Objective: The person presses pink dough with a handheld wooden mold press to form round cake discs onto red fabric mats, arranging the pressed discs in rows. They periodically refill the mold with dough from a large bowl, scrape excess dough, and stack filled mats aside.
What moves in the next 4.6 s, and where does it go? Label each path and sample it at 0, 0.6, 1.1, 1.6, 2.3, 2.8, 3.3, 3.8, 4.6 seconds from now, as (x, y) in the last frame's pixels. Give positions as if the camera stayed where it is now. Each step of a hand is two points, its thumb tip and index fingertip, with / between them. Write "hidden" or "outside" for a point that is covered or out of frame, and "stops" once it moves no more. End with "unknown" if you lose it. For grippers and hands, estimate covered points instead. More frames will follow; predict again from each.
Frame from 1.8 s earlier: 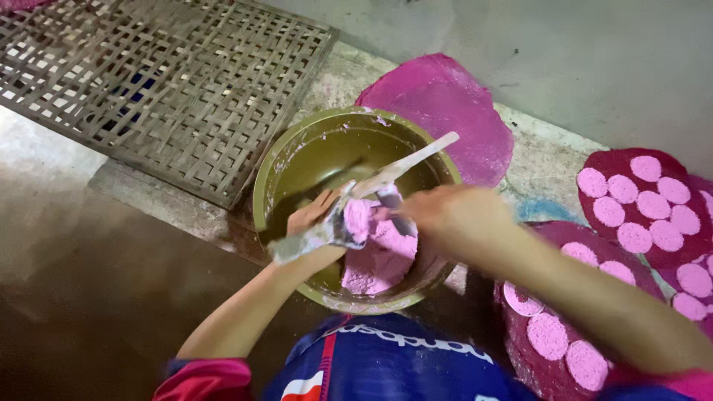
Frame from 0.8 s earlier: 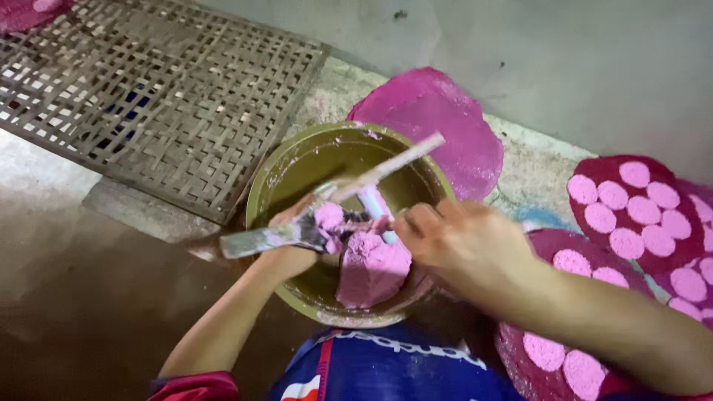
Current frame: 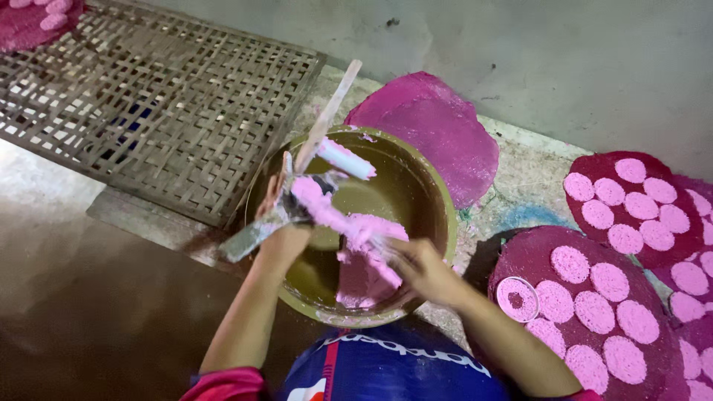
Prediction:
wooden dough press with brass nozzle: (304, 193) (300, 186) (515, 316) (635, 348) (586, 306) (576, 297) (681, 336) outside (570, 343)
thin flat dough spatula: (359, 232) (365, 269) (372, 275) (379, 281) stops
small white ring mold: (517, 299) (517, 299) (517, 299) (517, 299) (517, 299) (517, 299) (515, 312) (527, 272) (528, 290)
left hand: (322, 193)/(315, 180) (310, 218)/(310, 207) (461, 336)/(478, 309) (589, 350)/(604, 336) (501, 226)/(520, 237) (498, 217)/(525, 232) (503, 340)/(513, 282) (522, 289)/(518, 234) (512, 271)/(546, 263)
right hand: (389, 255)/(375, 237) (393, 264)/(387, 236) (588, 342)/(570, 317) outside/(681, 320) (606, 330)/(596, 362) (590, 322)/(567, 343) outside/(666, 367) outside/(673, 389) (623, 378)/(578, 373)

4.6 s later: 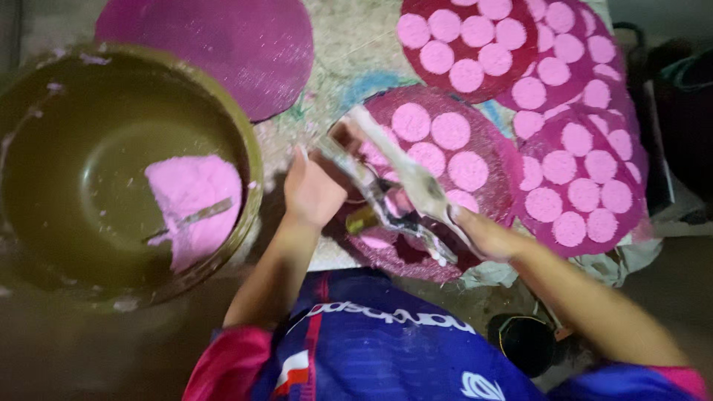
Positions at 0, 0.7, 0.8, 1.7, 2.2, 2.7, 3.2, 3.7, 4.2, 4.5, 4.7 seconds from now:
wooden dough press with brass nozzle: (405, 195) (361, 161) (369, 157) (364, 144) (366, 136) (433, 90) (233, 82) (228, 89) stops
small white ring mold: (355, 161) (350, 182) (350, 182) (350, 182) (350, 182) (350, 176) (276, 238) stops
round red mesh mat with pink discs: (429, 178) (429, 178) (429, 178) (429, 178) (429, 178) (429, 178) (429, 178) (429, 178) (412, 195) (416, 196) (422, 187)
misshapen pink dough disc: hidden hidden hidden hidden hidden (326, 153) (326, 153) (326, 153) (409, 219) (454, 225) (499, 205)
left hand: (298, 153)/(345, 126) (272, 118)/(295, 123) (284, 117)/(303, 121) (276, 90)/(298, 101) (260, 97)/(300, 86) (359, 205)/(334, 144) (290, 257)/(257, 208) (318, 202)/(323, 185) (333, 152)/(321, 138) (337, 152)/(326, 148) (349, 127)/(335, 113)
right hand: (454, 207)/(429, 216) (392, 169)/(418, 208) (400, 165)/(417, 200) (395, 151)/(411, 177) (400, 157)/(393, 154) (464, 125)/(430, 147) (246, 101)/(259, 78) (476, 166)/(483, 158) (485, 192)/(498, 184) (487, 186)/(494, 184) (505, 160)/(505, 161)

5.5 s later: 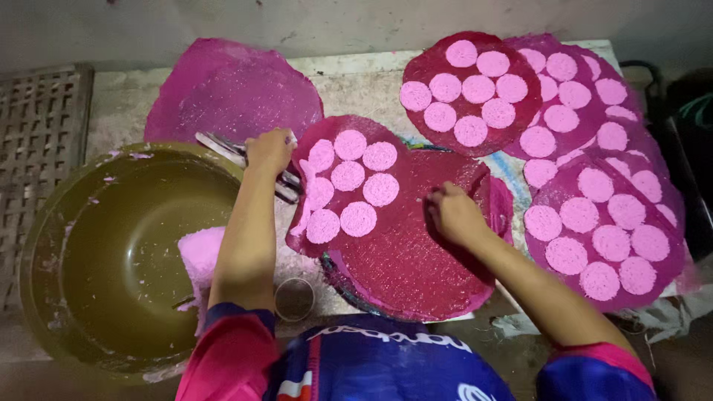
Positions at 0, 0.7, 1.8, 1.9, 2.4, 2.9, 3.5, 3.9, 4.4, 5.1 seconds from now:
round red mesh mat with pink discs: (351, 189) (358, 198) (450, 250) stops
misshapen pink dough disc: (308, 178) (317, 193) (415, 295) (406, 293) (375, 301) (351, 322) (367, 311) (363, 293) (363, 288) (352, 303)
pink dough disc: (320, 194) (333, 203) (422, 269) (422, 269) (422, 269) (422, 269) (424, 266) (424, 267) (419, 269) (376, 260)
left hand: (300, 143)/(294, 139) (320, 143)/(316, 136) (342, 236)/(340, 218) (342, 241)/(337, 223) (334, 238)/(317, 220) (358, 271)/(353, 246) (369, 257)/(368, 246) (364, 249)/(364, 239) (364, 250)/(364, 239) (361, 226)/(377, 227)
right hand: (428, 205)/(428, 195) (429, 207)/(437, 205) (417, 244)/(433, 232) (409, 250)/(432, 236) (406, 251)/(412, 239) (381, 290)/(383, 279) (432, 262)/(428, 248) (441, 262)/(438, 251) (426, 277)/(420, 253) (406, 268)/(380, 255)

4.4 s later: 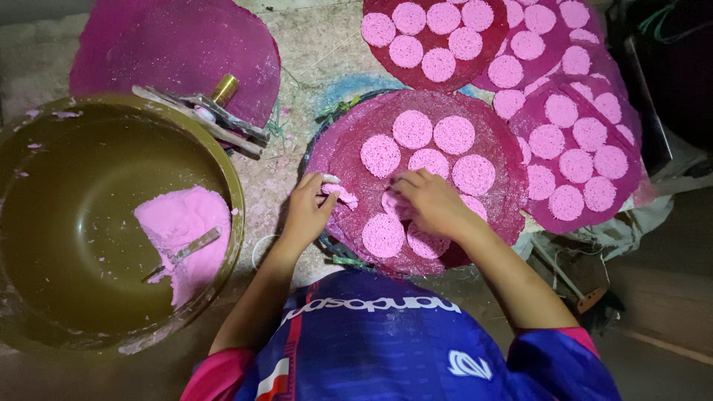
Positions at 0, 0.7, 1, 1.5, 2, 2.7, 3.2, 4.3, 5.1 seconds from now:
wooden dough press with brass nozzle: (206, 117) (206, 117) (206, 117) (206, 117) (206, 117) (325, 63) (525, 120) (527, 152) (347, 305)
small white ring mold: (269, 253) (269, 253) (269, 253) (269, 253) (269, 253) (275, 240) (300, 219) (384, 185) (383, 192)
large olive-green plastic bowl: (108, 225) (108, 225) (108, 225) (108, 225) (108, 225) (108, 225) (108, 225) (98, 211) (91, 207)
misshapen pink dough disc: (340, 194) (345, 199) (317, 212) (305, 207) hidden hidden hidden hidden hidden
pink dough disc: (396, 203) (351, 195) (322, 214) (303, 212) hidden hidden hidden hidden hidden
left hand: (338, 192)/(337, 181) (332, 168)/(349, 167) (312, 188)/(322, 184) (298, 175)/(311, 169) (218, 217)/(185, 186) (287, 261)/(288, 249) (299, 250)/(289, 243) (376, 206)/(379, 202) (363, 293)/(373, 265)
right hand: (403, 212)/(394, 189) (382, 201)/(355, 189) (402, 215)/(395, 208) (337, 212)/(316, 205) (248, 108)/(237, 83) (356, 116)/(359, 119) (502, 176)/(504, 170) (509, 200)/(509, 187) (416, 281)/(391, 228)

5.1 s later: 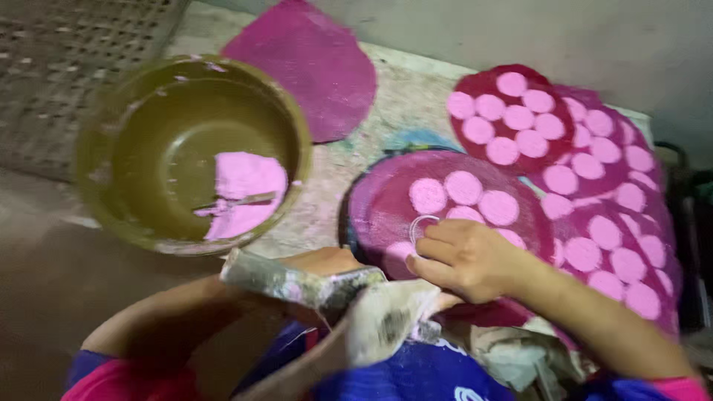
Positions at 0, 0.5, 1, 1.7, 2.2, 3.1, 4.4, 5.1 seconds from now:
wooden dough press with brass nozzle: (362, 306) (124, 234) (121, 174) (124, 185) (117, 178) (169, 174) (158, 129) (151, 171)
thin flat dough spatula: (237, 203) (237, 203) (237, 203) (214, 212) (215, 199) (215, 168) (209, 165) (156, 170)
small white ring mold: (426, 234) hidden hidden hidden hidden (332, 214) stops
left hand: (372, 314)/(389, 295) (156, 260)/(176, 246) (151, 206)/(152, 198) (158, 195)/(158, 186) (155, 178)/(151, 171) (184, 171)/(193, 147) (181, 141)/(152, 99) (169, 175)/(167, 146)
right hand: (424, 323)/(419, 269) (267, 276)/(290, 252) (215, 192)/(194, 168) (232, 203)/(231, 189) (259, 196)/(260, 187) (265, 166)/(258, 162) (236, 176)/(236, 160) (212, 192)/(202, 173)

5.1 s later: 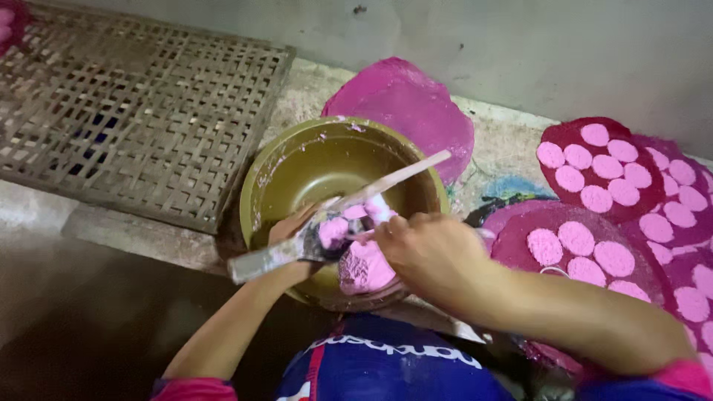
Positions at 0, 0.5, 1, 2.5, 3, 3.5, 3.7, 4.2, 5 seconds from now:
wooden dough press with brass nozzle: (330, 231) (306, 203) (317, 187) (578, 310) outside outside (708, 352) (627, 328) (586, 302)
thin flat dough spatula: (362, 235) (325, 190) (360, 216) (386, 273) stops
small white ring mold: (554, 275) (554, 275) (554, 275) hidden (539, 300) (530, 302) (533, 304) (576, 306) (576, 306)
left hand: (334, 232)/(331, 205) (314, 209)/(303, 194) (326, 198)/(300, 164) (550, 338)/(558, 310) (519, 285)/(504, 274) (517, 287)/(508, 280) (525, 288)/(512, 277) (574, 250)/(589, 240) (511, 228)/(521, 233)
right hand: (401, 254)/(388, 235) (388, 231)/(368, 195) (373, 235)/(368, 219) outside/(597, 337) outside/(683, 342) outside/(680, 358) outside/(659, 358) (680, 360)/(617, 369) (628, 327)/(625, 377)

